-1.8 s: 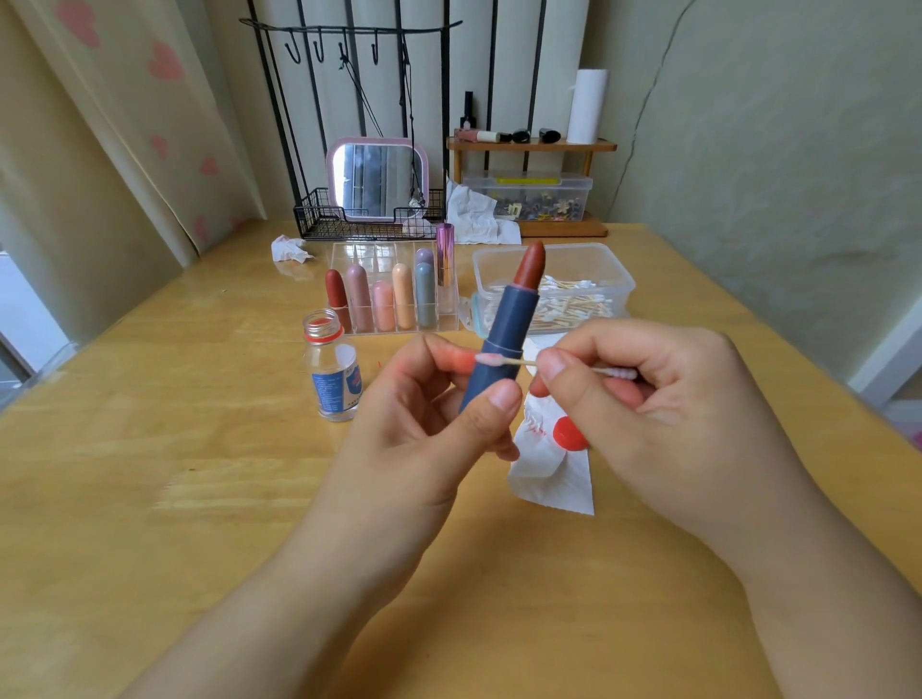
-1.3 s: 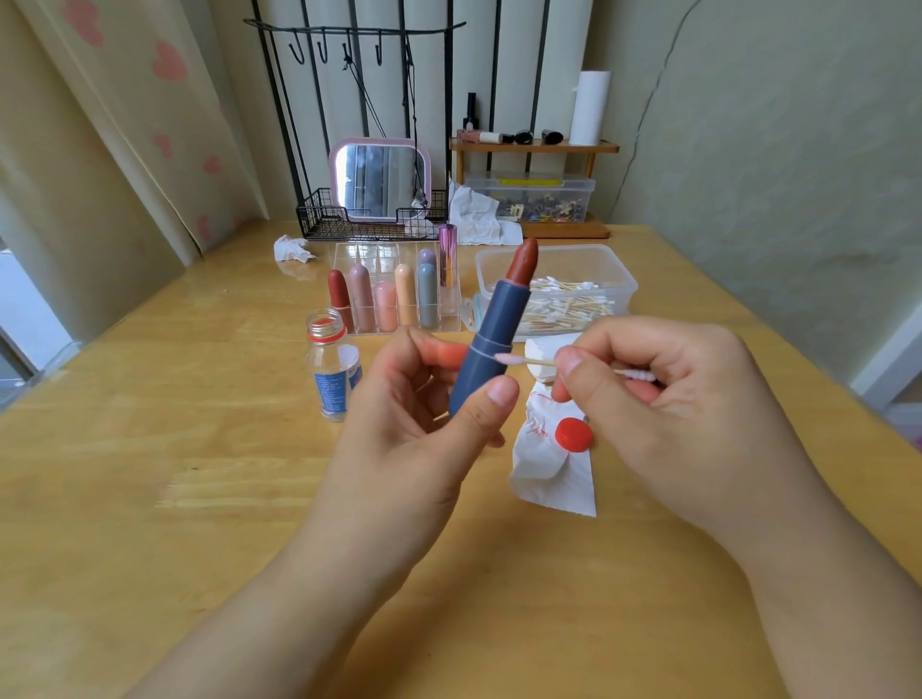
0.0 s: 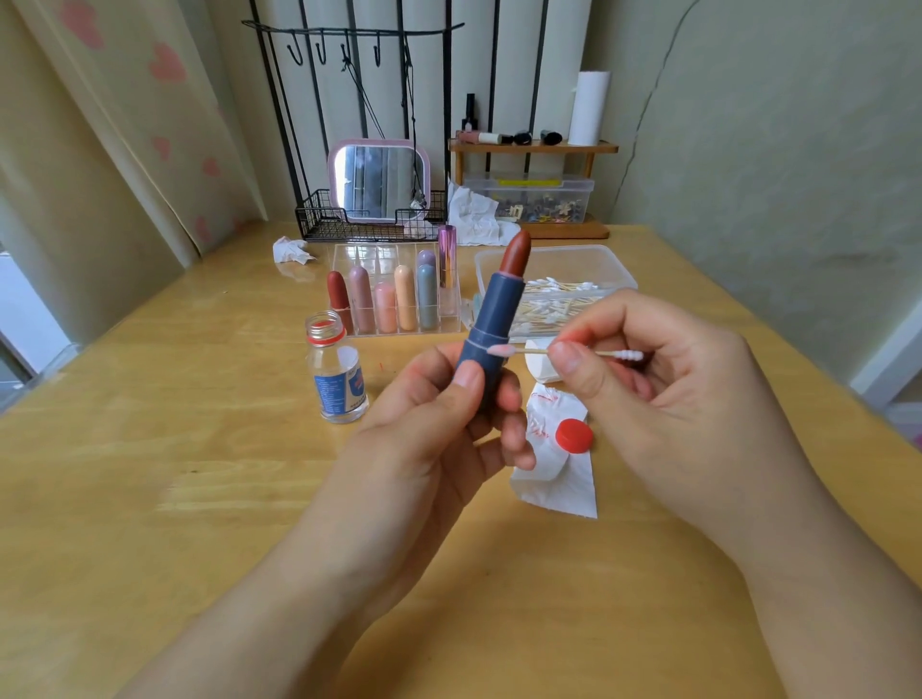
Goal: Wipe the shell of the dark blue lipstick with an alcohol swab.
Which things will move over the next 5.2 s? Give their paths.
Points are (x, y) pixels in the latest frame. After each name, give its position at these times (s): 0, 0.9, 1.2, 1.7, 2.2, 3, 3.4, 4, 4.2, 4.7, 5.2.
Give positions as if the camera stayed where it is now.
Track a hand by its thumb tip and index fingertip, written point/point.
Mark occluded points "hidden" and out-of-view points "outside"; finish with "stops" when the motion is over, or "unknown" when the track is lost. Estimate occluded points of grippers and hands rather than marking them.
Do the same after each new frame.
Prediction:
dark blue lipstick: (488, 334) (498, 338) (482, 330) (492, 336) (479, 327) (492, 333) (474, 331) (416, 347) (416, 366) (416, 388) (416, 391)
dark blue lipstick cap: hidden hidden hidden hidden hidden hidden hidden (444, 443) (444, 443) (444, 443) (486, 418)
cotton swab: (566, 352) (556, 353) (562, 350) (552, 362) (571, 354) (571, 354) (559, 355) (524, 407) (519, 409) (506, 430) (546, 414)
left hand: (489, 378)/(523, 373) (482, 366)/(550, 373) (491, 366)/(523, 365) (484, 375)/(519, 374) (472, 365)/(529, 367) (484, 366)/(535, 381) (464, 347)/(523, 376) (430, 371)/(429, 360) (425, 384)/(425, 374) (419, 399)/(415, 383) (426, 406)/(412, 394)
right hand: (547, 350)/(552, 359) (541, 357)/(548, 365) (547, 352)/(554, 361) (546, 358)/(538, 364) (562, 343)/(554, 364) (559, 347)/(551, 357) (537, 345)/(547, 366) (521, 404)/(519, 417) (521, 403)/(516, 418) (450, 445)/(464, 417) (492, 434)/(498, 417)

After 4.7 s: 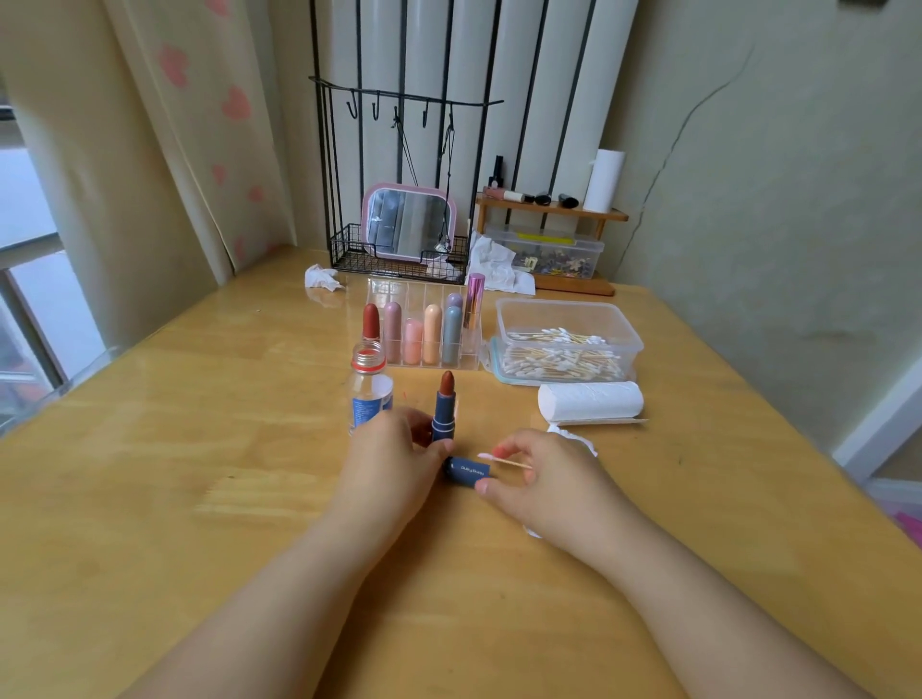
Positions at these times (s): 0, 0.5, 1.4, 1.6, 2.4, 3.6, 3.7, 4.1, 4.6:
dark blue lipstick cap: (467, 471) (509, 453) (519, 456) (503, 428) (520, 450) (512, 455) (496, 443) (413, 382) (408, 391)
cotton swab: (523, 466) (562, 454) (574, 432) (577, 426) (576, 464) (578, 455) (583, 452) (520, 499) (516, 495)
left hand: (444, 430)/(440, 414) (449, 437)/(438, 424) (507, 442)/(519, 448) (491, 414)/(509, 430) (515, 438)/(534, 457) (500, 429)/(517, 456) (483, 412)/(497, 444) (391, 365)/(415, 380) (388, 365)/(409, 380)
right hand: (471, 475)/(484, 450) (512, 468)/(518, 453) (517, 476)/(524, 452) (584, 423)/(581, 430) (579, 461)/(567, 471) (571, 454)/(563, 465) (570, 444)/(569, 466) (506, 486)/(508, 497) (426, 415)/(435, 403)

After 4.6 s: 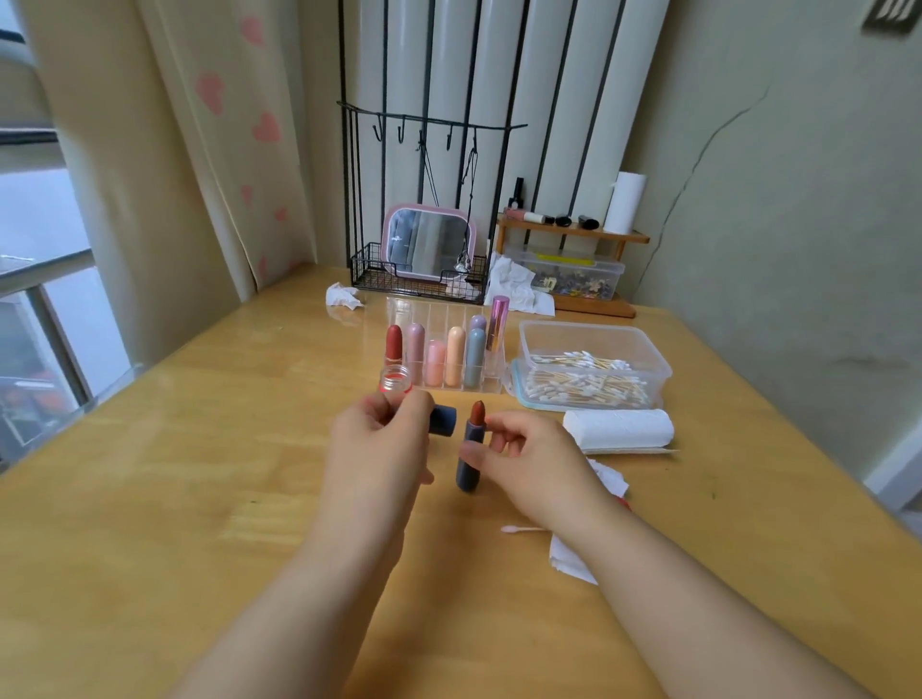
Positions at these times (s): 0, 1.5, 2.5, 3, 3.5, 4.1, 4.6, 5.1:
dark blue lipstick: (471, 448) (615, 454) (639, 438) (658, 428) (637, 438) (628, 450) (598, 437) (537, 451)
dark blue lipstick cap: (439, 419) (536, 488) (545, 481) (547, 478) (544, 479) (535, 479) (521, 469) (459, 425)
left hand: (419, 392)/(440, 408) (606, 499)/(590, 513) (638, 526)/(593, 482) (634, 524)/(586, 457) (635, 529)/(585, 469) (619, 540)/(584, 488) (589, 480)/(589, 504) (439, 386)/(469, 409)
right hand: (453, 442)/(461, 429) (598, 429)/(547, 434) (618, 408)/(580, 424) (624, 384)/(602, 407) (600, 393)/(587, 414) (597, 401)/(589, 433) (591, 422)/(532, 408) (523, 470)/(508, 462)

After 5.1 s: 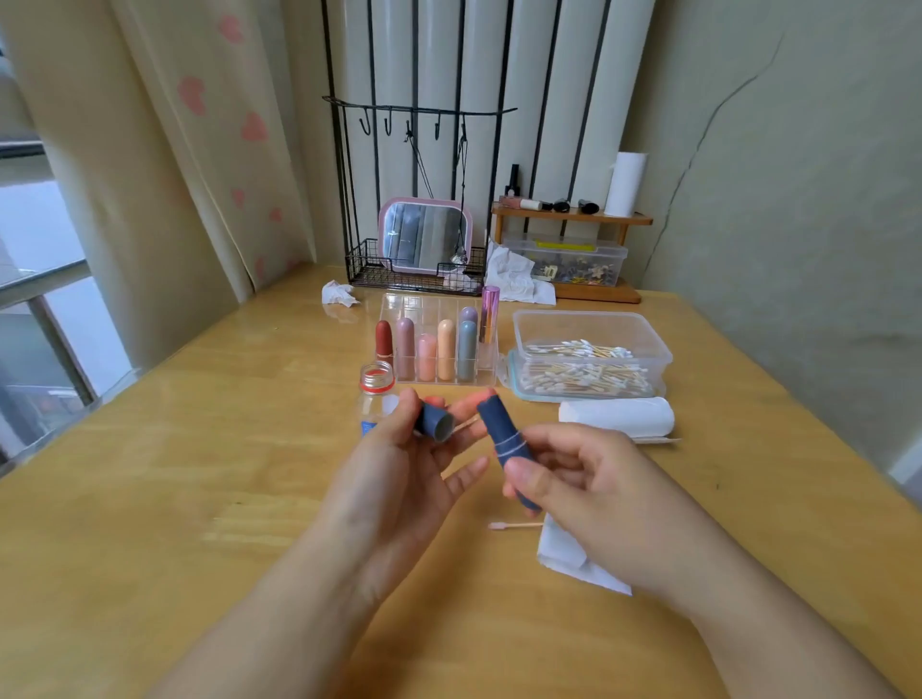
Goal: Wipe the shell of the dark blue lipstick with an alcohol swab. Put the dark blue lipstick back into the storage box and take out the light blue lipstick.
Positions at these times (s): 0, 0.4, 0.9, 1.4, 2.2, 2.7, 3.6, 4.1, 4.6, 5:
dark blue lipstick: (509, 445) (496, 459) (496, 467) (478, 325) (388, 305) stops
dark blue lipstick cap: (431, 421) (470, 428) (489, 440) (495, 291) (391, 281) stops
light blue lipstick: (465, 363) (465, 363) (465, 363) (465, 363) (465, 363) (465, 363) (494, 314) (534, 459) (477, 417) (473, 405)
light blue lipstick cap: (467, 334) (467, 334) (467, 334) (467, 334) (467, 334) (467, 334) (504, 264) (579, 419) (597, 409) (514, 489)
left hand: (415, 381)/(445, 403) (471, 405)/(506, 420) (482, 403)/(478, 369) (339, 299)/(337, 303) (356, 331)/(356, 328) (366, 326)/(366, 326) (443, 257)/(445, 259) (558, 483)/(550, 450) (489, 437)/(484, 435) (483, 425)/(484, 420)
right hand: (499, 465)/(484, 458) (478, 476)/(481, 443) (474, 485)/(473, 470) (475, 326)/(481, 291) (389, 285)/(388, 271) (423, 279)/(426, 279) (499, 256)/(510, 270) (543, 416)/(573, 419) (601, 402)/(607, 404) (509, 465)/(511, 463)

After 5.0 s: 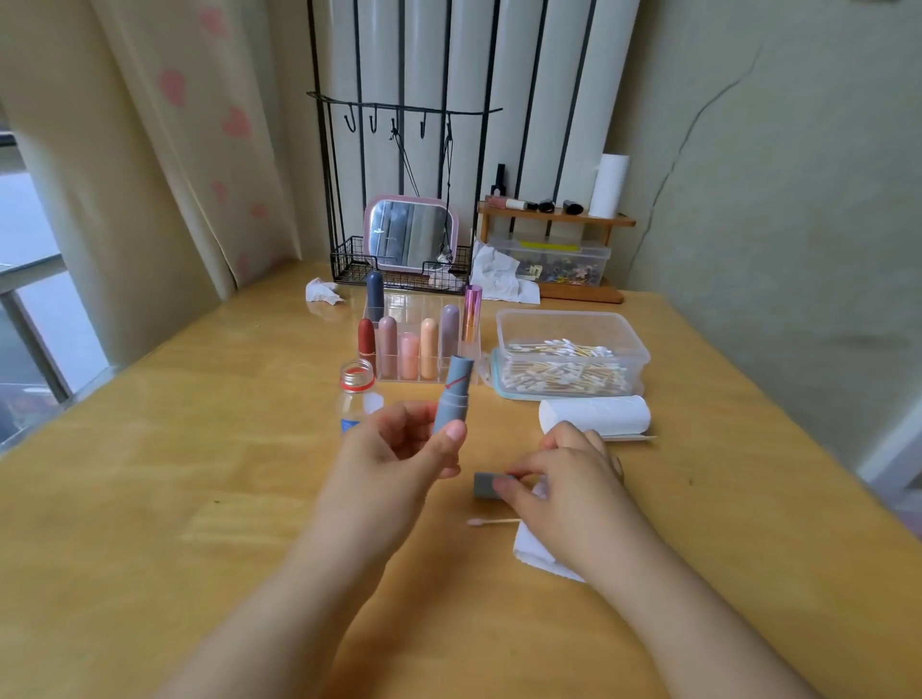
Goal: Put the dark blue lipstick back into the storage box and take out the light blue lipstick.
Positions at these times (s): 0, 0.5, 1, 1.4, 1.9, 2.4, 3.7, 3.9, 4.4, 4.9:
light blue lipstick: (452, 404) (495, 437) (513, 440) (513, 440) (508, 443) (518, 451) (511, 431) (509, 436) (533, 455) (536, 453)
light blue lipstick cap: (493, 486) (514, 488) (514, 488) (514, 488) (514, 488) (514, 488) (514, 488) hidden hidden hidden
left hand: (460, 423)/(462, 418) (506, 464)/(492, 443) (503, 445)/(501, 420) (508, 445)/(513, 454) (523, 487)/(503, 444) (510, 453)/(520, 500) (497, 444)/(519, 467) (494, 434)/(545, 483) (514, 444)/(571, 499) (544, 471)/(554, 501)
right hand: (488, 463)/(490, 460) (533, 424)/(525, 378) (523, 452)/(524, 405) (539, 441)/(525, 401) (548, 431)/(529, 397) (541, 428)/(527, 412) (613, 384)/(556, 357) (588, 392)/(545, 375) (551, 420)/(522, 406) (564, 434)/(537, 431)

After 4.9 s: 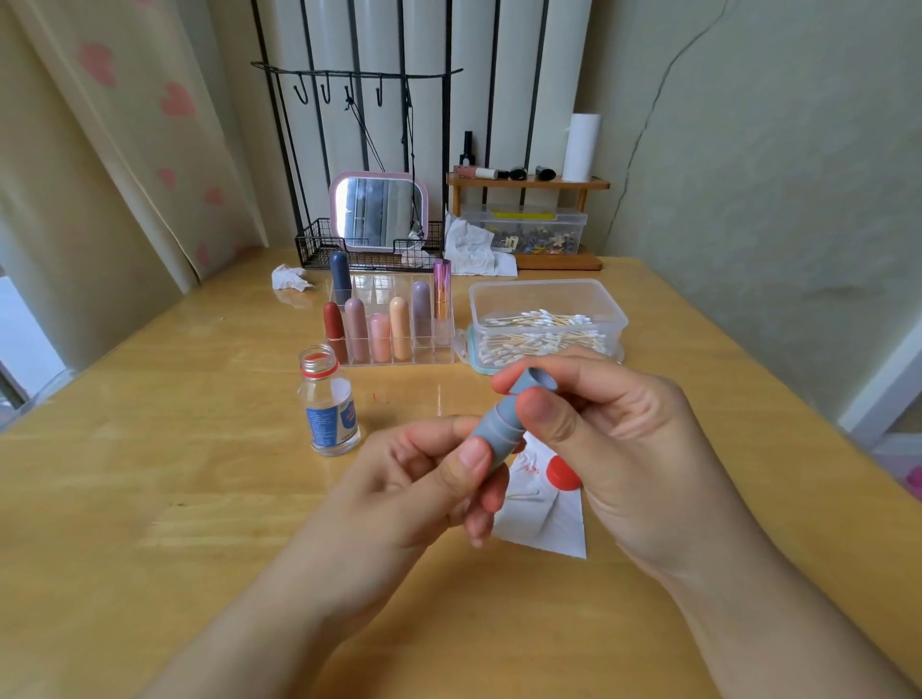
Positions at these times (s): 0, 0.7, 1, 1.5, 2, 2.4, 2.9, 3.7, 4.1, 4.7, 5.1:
light blue lipstick: (501, 428) (498, 412) (498, 411) (495, 432) (486, 417) (496, 415) (501, 431) (504, 409) (450, 380) (438, 401) (440, 405)
red bottle cap: (563, 473) (563, 473) (563, 473) (563, 473) (563, 473) (563, 473) (563, 473) (563, 473) (563, 473) (569, 463) (595, 466)
left hand: (503, 447)/(520, 477) (497, 439)/(528, 422) (503, 450)/(523, 417) (482, 409)/(540, 457) (510, 452)/(512, 407) (492, 426)/(522, 440) (483, 403)/(552, 456) (483, 421)/(518, 440) (439, 393)/(474, 407) (436, 413)/(453, 416) (435, 415)/(451, 423)
right hand: (523, 406)/(495, 405) (527, 391)/(488, 394) (538, 390)/(491, 400) (506, 389)/(488, 401) (510, 371)/(474, 384) (527, 383)/(484, 391) (529, 373)/(485, 392) (547, 378)/(493, 391) (543, 374)/(541, 330) (545, 460)/(547, 446) (569, 429)/(576, 407)

